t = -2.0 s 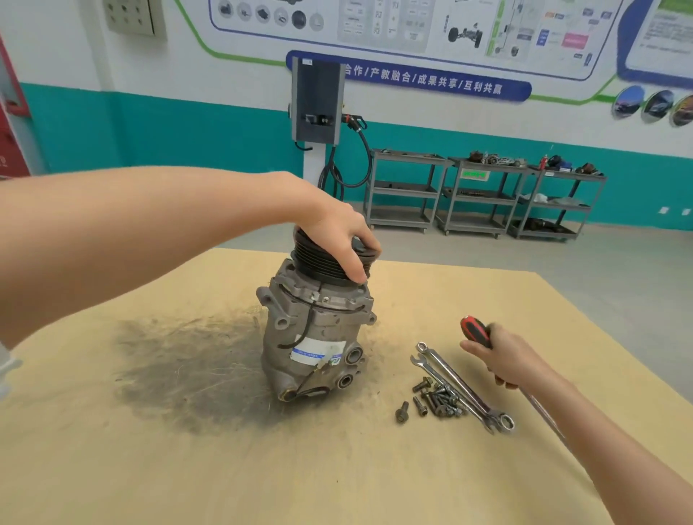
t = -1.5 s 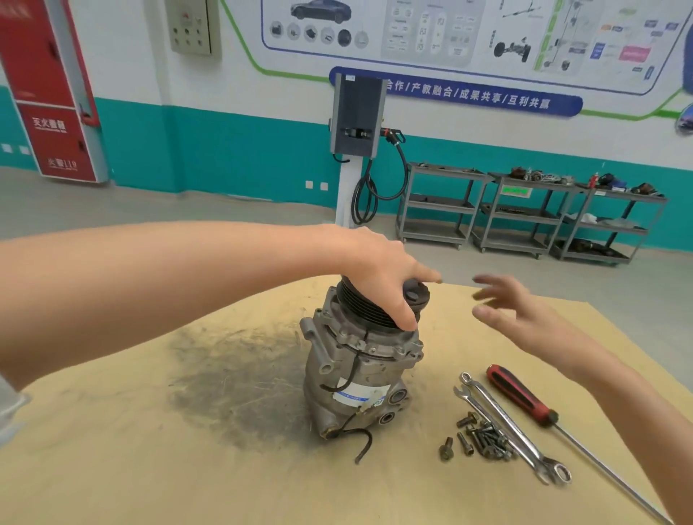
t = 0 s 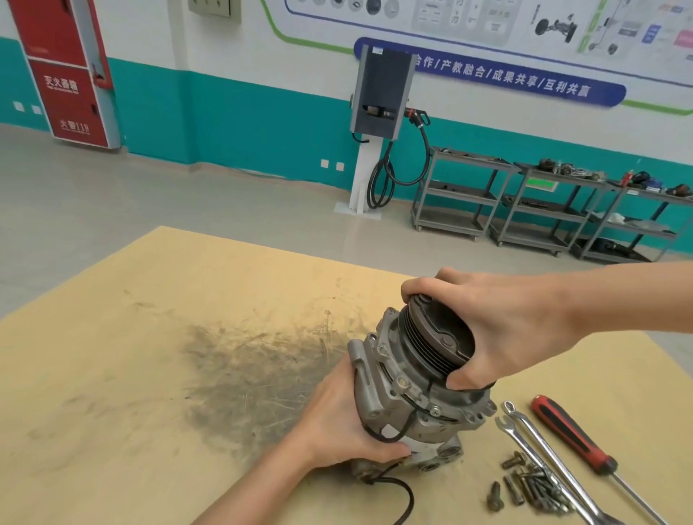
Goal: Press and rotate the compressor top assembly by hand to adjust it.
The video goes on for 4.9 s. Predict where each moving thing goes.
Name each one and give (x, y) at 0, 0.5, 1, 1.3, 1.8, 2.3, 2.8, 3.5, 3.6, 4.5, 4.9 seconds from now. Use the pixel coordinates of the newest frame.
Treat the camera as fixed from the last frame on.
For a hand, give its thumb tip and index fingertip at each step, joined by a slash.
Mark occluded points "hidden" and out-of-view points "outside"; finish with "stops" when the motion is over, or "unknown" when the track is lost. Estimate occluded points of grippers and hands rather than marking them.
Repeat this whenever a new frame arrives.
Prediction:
gray compressor body: (403, 433) (407, 442) (413, 434) (416, 438) (417, 439) (410, 442) (407, 442) (411, 442) stops
compressor top assembly with black pulley: (433, 349) (435, 352) (445, 342) (445, 342) (441, 356) (437, 335) (427, 357) stops
left hand: (412, 446)/(391, 360) (425, 446)/(359, 323) (399, 413)/(354, 325) (404, 377)/(361, 324) (380, 362)/(366, 330) (368, 375)/(354, 337) (389, 377)/(361, 310) (401, 390)/(375, 318) (399, 392)/(371, 316) (403, 401)/(376, 320) (400, 384)/(373, 318)
right hand: (441, 386)/(396, 296) (437, 385)/(394, 298) (433, 363)/(398, 285) (430, 365)/(400, 290) (450, 386)/(393, 308) (449, 364)/(387, 289) (440, 389)/(377, 312) (442, 390)/(379, 314) (442, 389)/(376, 316) (444, 389)/(381, 313) (435, 386)/(379, 312)

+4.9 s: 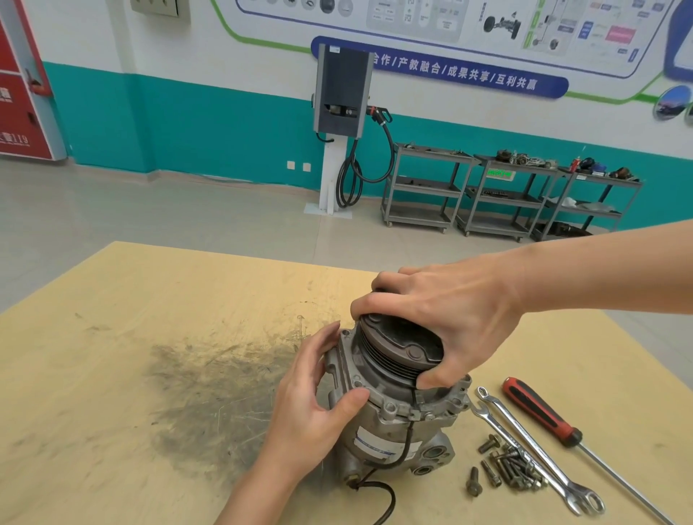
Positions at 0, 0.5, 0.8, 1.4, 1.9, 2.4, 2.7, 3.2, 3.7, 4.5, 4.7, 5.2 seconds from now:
gray compressor body: (390, 438) (391, 440) (390, 438) (393, 446) (354, 420) (379, 445) (387, 444) (424, 451) (424, 452) (426, 454) (428, 455) (417, 449)
compressor top assembly with black pulley: (398, 354) (399, 355) (396, 351) (392, 350) (293, 345) (355, 351) (358, 347) (446, 349) (431, 349) (459, 354) (460, 354) (438, 350)
left hand: (372, 385)/(342, 320) (372, 383)/(341, 321) (370, 383)/(337, 321) (364, 396)/(330, 311) (276, 369)/(266, 319) (363, 357)/(324, 307) (367, 359)/(327, 304) (467, 380)/(427, 298) (448, 378)/(406, 299) (480, 384)/(434, 302) (491, 390)/(433, 298) (401, 402)/(360, 329)
right hand: (406, 383)/(347, 315) (406, 382)/(349, 311) (402, 382)/(342, 311) (396, 391)/(347, 286) (421, 381)/(394, 320) (422, 379)/(418, 322) (424, 379)/(419, 322) (475, 397)/(465, 343) (470, 388)/(472, 337) (486, 395)/(478, 351) stops

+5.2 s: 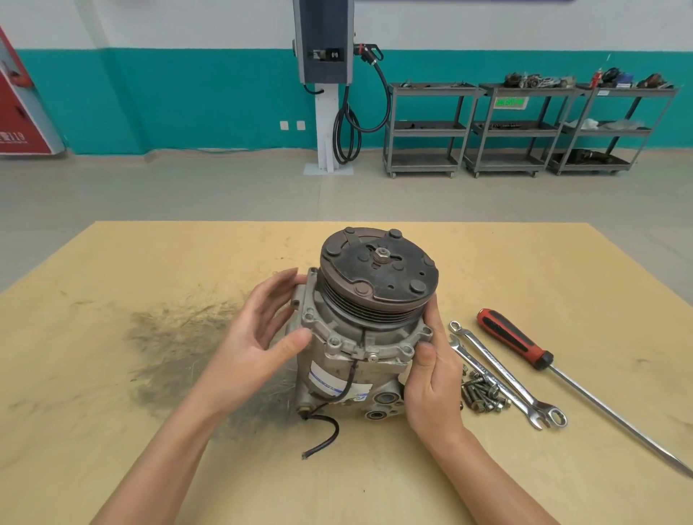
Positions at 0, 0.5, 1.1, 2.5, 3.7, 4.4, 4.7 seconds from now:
gray compressor body: (353, 379) (353, 378) (349, 379) (348, 376) (342, 386) (321, 378) (333, 365)
compressor top assembly with black pulley: (375, 284) (375, 283) (374, 283) (372, 282) (370, 287) (319, 279) (332, 267)
left hand: (319, 335)/(298, 272) (319, 325)/(298, 261) (317, 319)/(298, 270) (315, 409)/(284, 295) (314, 396)/(303, 321) (335, 376)/(333, 341) (334, 375)/(332, 343)
right hand: (425, 326)/(431, 284) (428, 325)/(431, 284) (428, 328)/(432, 281) (487, 367)/(479, 371) (404, 303)/(398, 254) (348, 301)/(353, 247) (425, 298)/(403, 264)

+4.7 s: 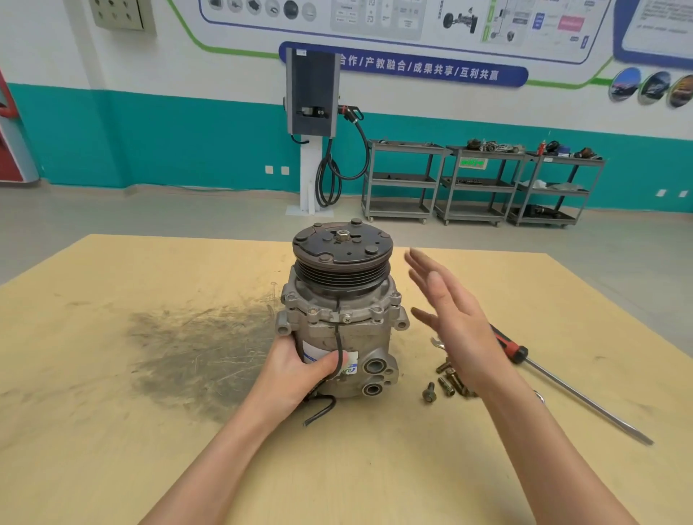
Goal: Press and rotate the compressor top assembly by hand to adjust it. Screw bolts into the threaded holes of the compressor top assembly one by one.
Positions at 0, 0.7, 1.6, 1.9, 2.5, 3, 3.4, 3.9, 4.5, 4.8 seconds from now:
gray compressor body: (340, 349) (340, 350) (327, 348) stops
compressor top assembly with black pulley: (341, 260) (339, 259) (298, 269) stops
large flange bolt: (429, 393) (426, 397) (435, 345) (433, 357) stops
small steel bolt: (446, 386) (446, 386) (446, 386) (446, 386) (446, 385) (428, 307) (360, 265) (353, 276) stops
left hand: (342, 355)/(338, 330) (338, 354)/(334, 325) (325, 359)/(324, 347) (322, 359)/(324, 349) (318, 356)/(323, 350) (322, 359)/(325, 365) (326, 361)/(329, 341) stops
right hand: (427, 273)/(406, 251) (421, 400)/(411, 392) (425, 328)/(432, 334) (434, 336)/(442, 332) (445, 394)/(449, 378) (434, 313)/(429, 305) (359, 270)/(349, 263) (354, 277)/(345, 275) (348, 281)/(346, 280) (344, 285)/(352, 285)

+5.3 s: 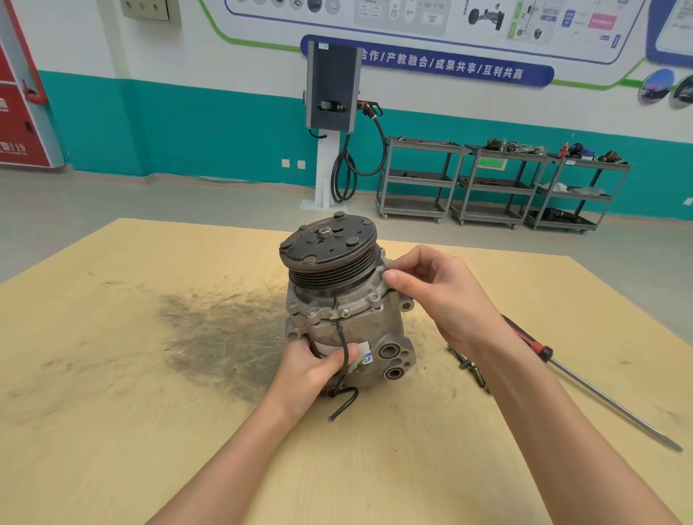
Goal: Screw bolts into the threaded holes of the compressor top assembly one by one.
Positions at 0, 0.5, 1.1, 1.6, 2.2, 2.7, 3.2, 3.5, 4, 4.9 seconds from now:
right hand: (383, 276)/(385, 273) (386, 274)/(379, 273) (380, 276)/(386, 272) (382, 277)/(383, 267) (387, 275)/(379, 271) (386, 279)/(384, 274) (434, 277)/(433, 276) (484, 360)/(489, 363) (484, 388)/(484, 353) (498, 360)/(495, 351)

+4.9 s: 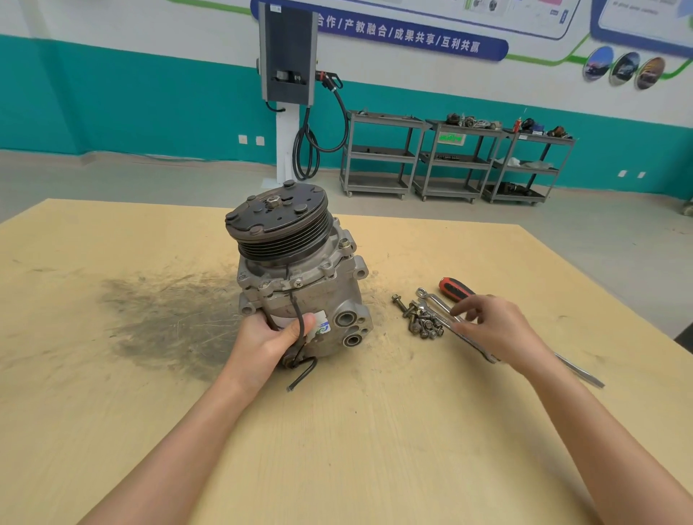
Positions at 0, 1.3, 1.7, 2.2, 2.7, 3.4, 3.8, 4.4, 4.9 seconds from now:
small steel bolt: (456, 318) (341, 206) (335, 208) (331, 208) (331, 207) (333, 215) (332, 214) (335, 220) (334, 219)
right hand: (452, 322)/(449, 314) (344, 196)/(334, 193) (336, 195)/(325, 195) (327, 199)/(321, 201) (326, 203)/(317, 201) (324, 214)/(321, 212) (322, 210)/(321, 209) (328, 210)/(318, 232) (325, 208)/(319, 232)

